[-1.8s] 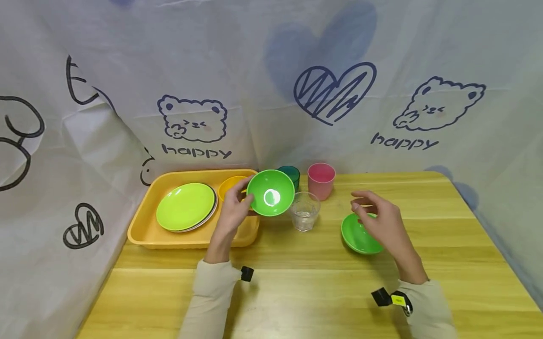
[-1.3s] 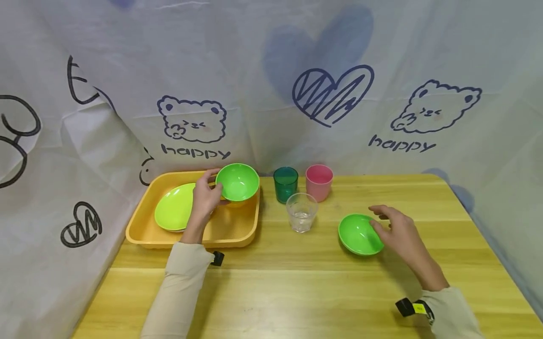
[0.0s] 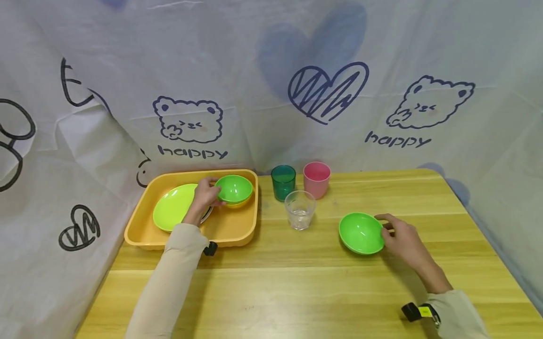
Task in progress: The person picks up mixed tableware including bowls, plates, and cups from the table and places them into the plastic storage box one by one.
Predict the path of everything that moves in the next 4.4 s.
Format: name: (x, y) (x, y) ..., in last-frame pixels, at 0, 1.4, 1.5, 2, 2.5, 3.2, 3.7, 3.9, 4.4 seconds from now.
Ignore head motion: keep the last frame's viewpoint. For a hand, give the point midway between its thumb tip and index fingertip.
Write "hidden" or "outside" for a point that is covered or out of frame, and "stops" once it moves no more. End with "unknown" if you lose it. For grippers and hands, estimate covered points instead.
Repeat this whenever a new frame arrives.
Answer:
green plastic bowl: (362, 234) (362, 200) (357, 197) (332, 192) (308, 199) (295, 205) (269, 185) (251, 180) (234, 181)
left hand: (220, 183) (241, 179) (244, 179) (267, 181) (281, 187) (279, 193) (253, 179) (237, 174) (222, 174)
right hand: (371, 221) (377, 191) (374, 188) (349, 182) (326, 187) (312, 192) (319, 189) (318, 191) (310, 196)

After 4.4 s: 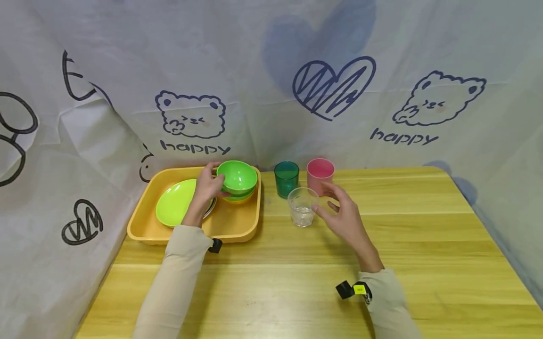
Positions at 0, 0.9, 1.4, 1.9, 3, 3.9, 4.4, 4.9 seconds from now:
clear cup: (303, 207) (307, 207) (308, 208) (318, 199) (302, 197) (287, 203) (269, 202) (237, 204)
left hand: (224, 170) (222, 179) (223, 175) (228, 173) (282, 190) (287, 197) (271, 193) (236, 194)
right hand: (313, 193) (303, 201) (304, 202) (317, 194) (313, 195) (299, 201) (299, 195) (310, 181)

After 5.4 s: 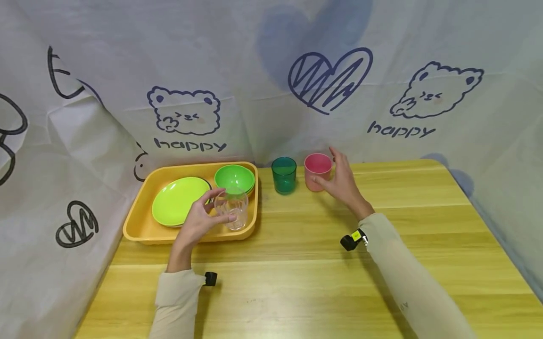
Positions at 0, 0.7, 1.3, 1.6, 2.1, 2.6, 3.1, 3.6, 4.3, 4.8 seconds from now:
pink cup: (318, 172) (318, 172) (327, 170) (331, 168) (318, 173) (294, 189) (283, 194) (277, 194) (234, 185) (227, 201)
left hand: (231, 201) (231, 206) (226, 196) (233, 189) (252, 182) (264, 184) (273, 188) (270, 187) (229, 179) (220, 195)
right hand: (316, 162) (316, 165) (325, 163) (330, 162) (320, 168) (299, 182) (290, 187) (288, 186) (294, 176) (293, 172)

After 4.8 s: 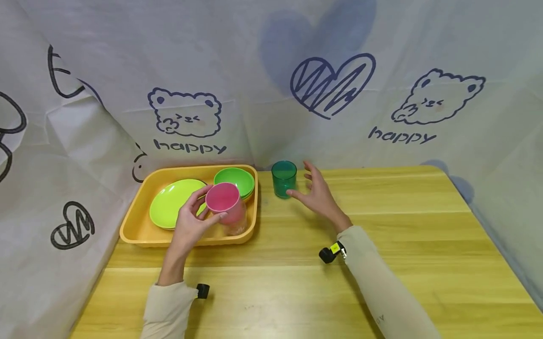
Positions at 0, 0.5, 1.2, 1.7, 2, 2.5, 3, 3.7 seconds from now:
translucent teal cup: (284, 179) (284, 179) (301, 182) (311, 185) (309, 188) (302, 196) (289, 205) (231, 183)
left hand: (220, 198) (219, 199) (223, 181) (247, 172) (264, 170) (294, 179) (295, 191) (233, 173)
right hand: (293, 176) (285, 174) (304, 173) (321, 174) (324, 176) (320, 186) (306, 197) (332, 188)

